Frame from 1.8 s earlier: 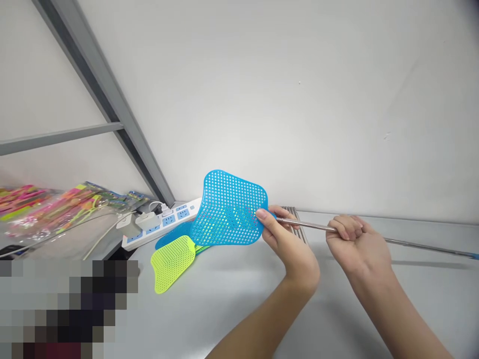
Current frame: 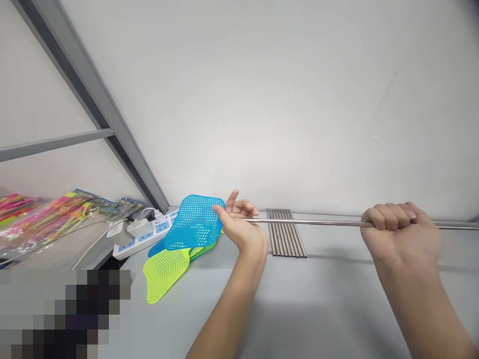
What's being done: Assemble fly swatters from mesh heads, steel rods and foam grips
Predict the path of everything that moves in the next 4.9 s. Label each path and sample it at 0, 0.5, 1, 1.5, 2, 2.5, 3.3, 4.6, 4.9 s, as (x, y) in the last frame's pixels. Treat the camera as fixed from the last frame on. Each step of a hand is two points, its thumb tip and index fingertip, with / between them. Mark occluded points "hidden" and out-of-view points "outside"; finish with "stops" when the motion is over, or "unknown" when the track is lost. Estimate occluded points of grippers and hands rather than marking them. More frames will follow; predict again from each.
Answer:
blue fly swatter with steel rod and blue foam grip: (322, 222) (320, 226) (321, 232) (319, 236) (318, 237) (312, 240) (337, 227) (326, 237) (324, 238)
left hand: (213, 206)/(236, 192) (223, 211)/(246, 199) (247, 215)/(269, 210) (255, 218)/(276, 213) (264, 218)/(284, 214) (268, 220)/(288, 217) (260, 212)/(276, 205) (262, 224)/(286, 222) (264, 226)/(289, 226)
right hand: (399, 211)/(417, 224) (401, 211)/(414, 226) (370, 215)/(379, 230) (367, 216)/(372, 232) (360, 216)/(364, 232) (351, 218)/(355, 234) (387, 211)/(396, 222) (370, 215)/(377, 228) (364, 215)/(370, 230)

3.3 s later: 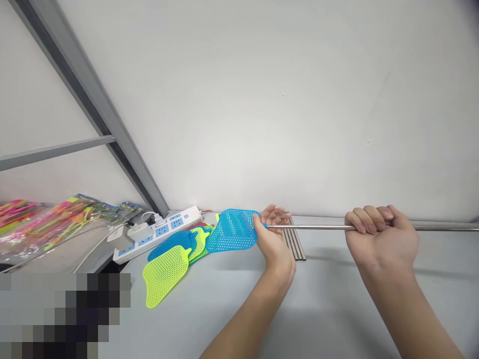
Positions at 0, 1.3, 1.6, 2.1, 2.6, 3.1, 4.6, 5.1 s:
blue fly swatter with steel rod and blue foam grip: (333, 227) (322, 237) (320, 239) (317, 243) (316, 245) (316, 246) (310, 215) (307, 214)
left hand: (258, 213)/(274, 207) (259, 225)/(283, 223) (261, 227)/(286, 227) (263, 231)/(287, 234) (267, 233)/(297, 240) (268, 233)/(297, 240) (227, 200)/(230, 205) (208, 201)/(221, 191)
right hand: (381, 211)/(390, 222) (365, 215)/(371, 228) (359, 216)/(365, 230) (356, 219)/(360, 234) (352, 221)/(355, 238) (354, 222)/(353, 240) (361, 211)/(356, 202) (383, 210)/(388, 204)

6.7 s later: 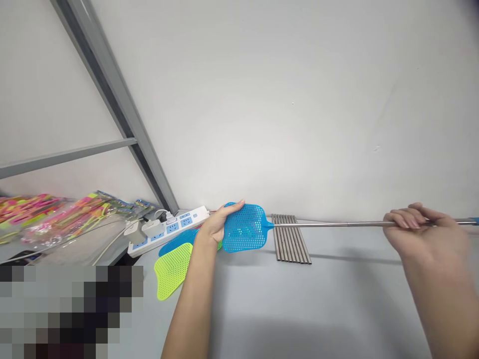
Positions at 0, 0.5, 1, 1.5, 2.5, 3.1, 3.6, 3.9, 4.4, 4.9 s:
blue fly swatter with steel rod and blue foam grip: (346, 224) (338, 226) (339, 228) (341, 228) (363, 220) (363, 226) (386, 244) (352, 231) (321, 227) (328, 230)
left hand: (244, 203)/(253, 209) (250, 204)/(257, 210) (254, 206)/(259, 213) (259, 207)/(264, 213) (259, 204)/(256, 200) (306, 241)/(297, 250) (340, 263)/(328, 280) (297, 252)/(291, 263) (266, 243)/(264, 254) (273, 246)/(269, 258)
right hand: (418, 217)/(430, 210) (398, 224)/(409, 221) (392, 226)/(405, 223) (393, 225)/(405, 222) (412, 200)/(417, 204) (409, 202)/(427, 206) (456, 212)/(459, 209) (416, 210)/(420, 204) (383, 205)/(391, 201) (406, 208)/(400, 202)

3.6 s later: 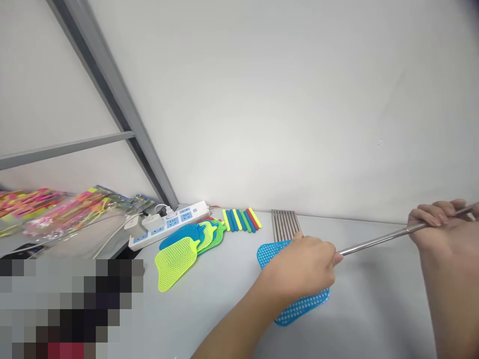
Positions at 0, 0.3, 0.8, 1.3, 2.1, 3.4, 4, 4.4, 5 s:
blue fly swatter with steel rod and blue foam grip: (385, 238) (352, 226) (320, 222) (327, 225) (351, 217) (371, 224) (372, 220) (354, 217) (342, 221)
left hand: (339, 256)/(326, 273) (295, 246)/(290, 257) (265, 237)/(263, 248) (272, 240)/(268, 252) (295, 224)/(293, 240) (313, 238)/(309, 256) (325, 233)/(319, 242) (315, 224)/(309, 235) (307, 225)/(302, 239)
right hand: (458, 207)/(461, 203) (417, 204)/(421, 199) (384, 200)/(392, 196) (407, 203)/(401, 197) (405, 199)/(409, 217) (419, 196)/(426, 212) (419, 199)/(428, 216) (401, 194)/(403, 215) (382, 199)/(380, 221)

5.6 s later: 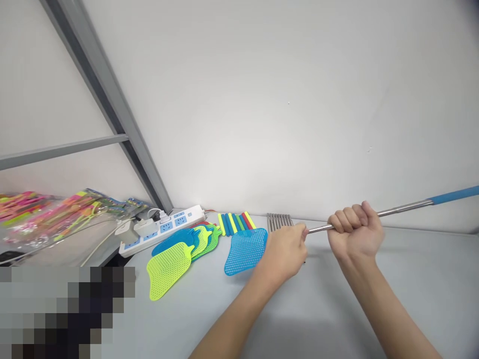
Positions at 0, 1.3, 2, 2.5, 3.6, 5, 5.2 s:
blue fly swatter with steel rod and blue foam grip: (329, 227) (308, 221) (306, 217) (302, 219) (310, 220) (318, 234) (306, 235)
left hand: (303, 232)/(307, 239) (259, 201)/(269, 196) (265, 189)/(275, 196) (265, 187)/(276, 192) (250, 199)/(270, 201) (260, 218)/(280, 209) (262, 217)/(283, 209)
right hand: (363, 205)/(364, 225) (350, 204)/(348, 224) (363, 208)/(360, 219) (360, 212)/(360, 218) (369, 215)/(377, 228) (364, 218)/(365, 238) (350, 224)/(354, 241)

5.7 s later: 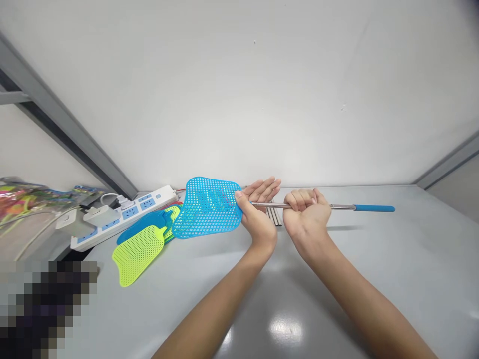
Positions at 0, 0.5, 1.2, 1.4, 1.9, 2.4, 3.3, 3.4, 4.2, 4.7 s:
blue fly swatter with steel rod and blue foam grip: (281, 205) (283, 210) (298, 197) (319, 187) (319, 188) (310, 194) (321, 186) (317, 185) (306, 182) (283, 179)
left hand: (239, 190)/(262, 184) (245, 196)/(267, 189) (260, 187)/(280, 184) (248, 184)/(260, 175) (256, 175)/(262, 172) (256, 180)/(259, 181) (260, 177)/(266, 175) (255, 176)/(262, 173) (234, 170)/(242, 167) (209, 170)/(218, 168)
right hand: (315, 190)/(315, 205) (310, 193)/(310, 208) (325, 178)/(326, 194) (345, 172)/(346, 187) (339, 171)/(342, 185) (333, 176)/(330, 195) (343, 164)/(344, 182) (338, 164)/(340, 182) (328, 160)/(328, 178) (331, 163)/(337, 166)

